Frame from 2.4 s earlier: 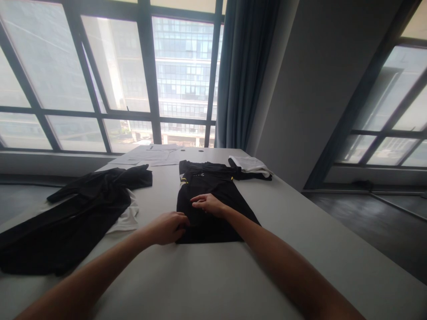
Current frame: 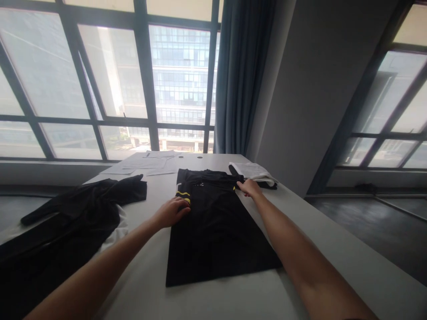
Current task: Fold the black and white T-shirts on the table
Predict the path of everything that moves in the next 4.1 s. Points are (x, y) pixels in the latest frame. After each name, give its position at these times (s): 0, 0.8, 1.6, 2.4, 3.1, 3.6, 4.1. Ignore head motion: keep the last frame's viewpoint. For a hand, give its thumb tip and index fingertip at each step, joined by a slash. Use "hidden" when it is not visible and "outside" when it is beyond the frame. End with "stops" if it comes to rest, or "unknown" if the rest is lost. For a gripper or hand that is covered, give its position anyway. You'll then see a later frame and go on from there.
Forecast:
black T-shirt with white and yellow print: (212, 213) (210, 209) (201, 211) (200, 211) (200, 210) (200, 202) (202, 200)
left hand: (190, 209)/(190, 209) (191, 193)/(188, 188) (189, 191)/(189, 189) (188, 195)/(189, 191) (187, 189)/(186, 189) (188, 194)/(188, 191) (188, 196)/(189, 197)
right hand: (237, 182)/(243, 188) (230, 162)/(230, 167) (194, 185)/(195, 180) (193, 184)/(195, 179) (192, 179)/(193, 178) (194, 173)/(196, 171) (213, 191)/(217, 185)

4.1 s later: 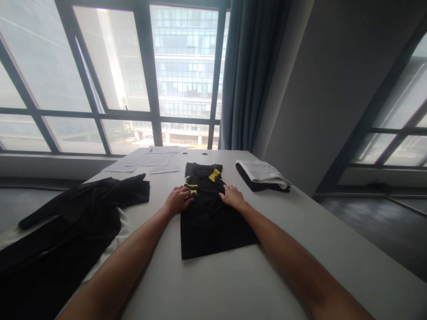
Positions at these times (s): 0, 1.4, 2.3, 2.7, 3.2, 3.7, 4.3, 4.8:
black T-shirt with white and yellow print: (208, 204) (215, 217) (212, 220) (211, 220) (210, 218) (212, 216) (216, 227) (215, 224)
left hand: (194, 200)/(194, 201) (202, 260)/(202, 258) (203, 257)/(201, 259) (203, 257)/(202, 260) (201, 273)/(206, 250) (190, 253)/(194, 252) (197, 242)/(199, 237) (198, 247)/(200, 235)
right hand: (220, 194)/(224, 187) (246, 212)/(242, 217) (232, 221)/(230, 221) (225, 229)/(223, 227) (229, 227)/(231, 226) (243, 236)/(237, 233) (236, 206)/(237, 207) (226, 188)/(226, 187)

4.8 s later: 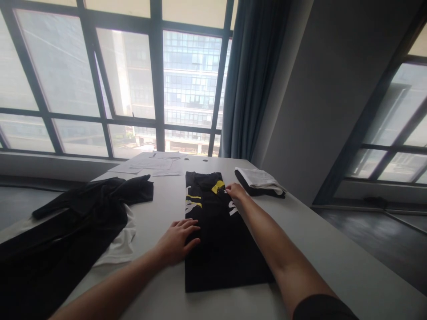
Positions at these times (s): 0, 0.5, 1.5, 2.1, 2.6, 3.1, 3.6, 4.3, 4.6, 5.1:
black T-shirt with white and yellow print: (215, 222) (214, 224) (212, 221) (214, 220) (217, 221) (217, 219) (216, 218) (215, 223) (213, 213) (208, 205)
left hand: (199, 240)/(201, 230) (199, 236)/(202, 229) (199, 236)/(200, 225) (193, 237)/(201, 234) (190, 250)/(199, 251) (193, 244)/(198, 243) (191, 246)/(199, 240) (194, 234)/(188, 236) (189, 199)/(185, 199) (186, 194)/(183, 189)
right hand: (226, 190)/(225, 190) (226, 188)/(227, 187) (203, 189)/(204, 185) (220, 200)/(215, 196) (249, 229)/(238, 226) (249, 234)/(243, 232) (246, 226)/(240, 224) (245, 240)/(238, 234) (240, 201)/(237, 199) (228, 197)/(229, 189)

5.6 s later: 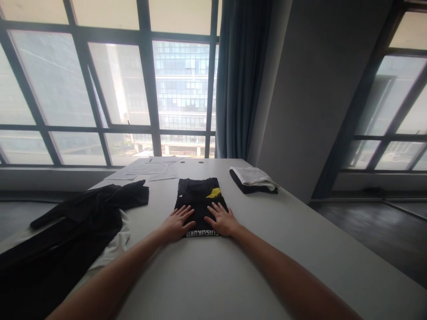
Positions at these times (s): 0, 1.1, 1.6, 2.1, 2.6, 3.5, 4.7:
black T-shirt with white and yellow print: (200, 206) (201, 203) (208, 205) (208, 212) (206, 215) stops
left hand: (195, 223)/(195, 210) (186, 232)/(187, 223) (182, 210)/(184, 212) (188, 195)/(185, 198) (209, 220)/(206, 210) (198, 213)/(191, 204) (191, 224)/(186, 211)
right hand: (204, 217)/(208, 206) (232, 214)/(225, 210) (232, 192)/(230, 194) (223, 190)/(224, 193) (204, 210)/(209, 202) (210, 210)/(212, 203) (217, 205)/(221, 199)

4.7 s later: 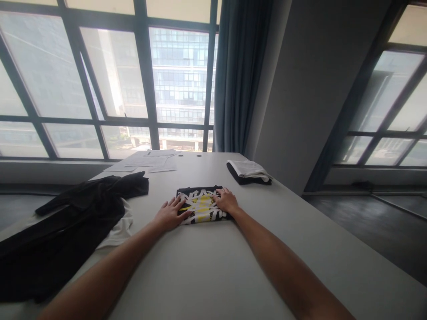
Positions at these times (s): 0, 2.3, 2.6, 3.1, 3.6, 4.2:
black T-shirt with white and yellow print: (202, 205) (278, 205) stops
plain black T-shirt: (70, 227) (70, 227) (63, 231) (72, 217) (80, 204) (197, 206)
left hand: (190, 211)/(185, 200) (183, 207)/(182, 203) (139, 190)/(132, 186) unknown
right hand: (214, 195)/(218, 189) (264, 195)/(267, 193) (232, 199)/(234, 198) (231, 196)/(233, 195) (231, 196)/(233, 196) (219, 187)/(216, 188)

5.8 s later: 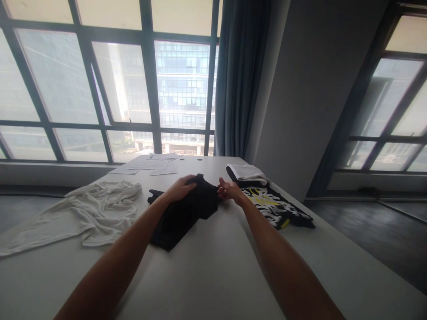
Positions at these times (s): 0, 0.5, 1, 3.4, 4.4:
plain black T-shirt: (187, 209) (199, 222) (204, 216) (194, 184) (196, 195)
left hand: (196, 185)/(199, 182) (198, 199)/(205, 191) (195, 191)/(199, 185) (171, 154)/(168, 152) (183, 205)/(178, 192)
right hand: (218, 180)/(219, 188) (210, 192)/(210, 190) (219, 177)/(215, 180) (216, 162)/(218, 153) (215, 195)/(219, 187)

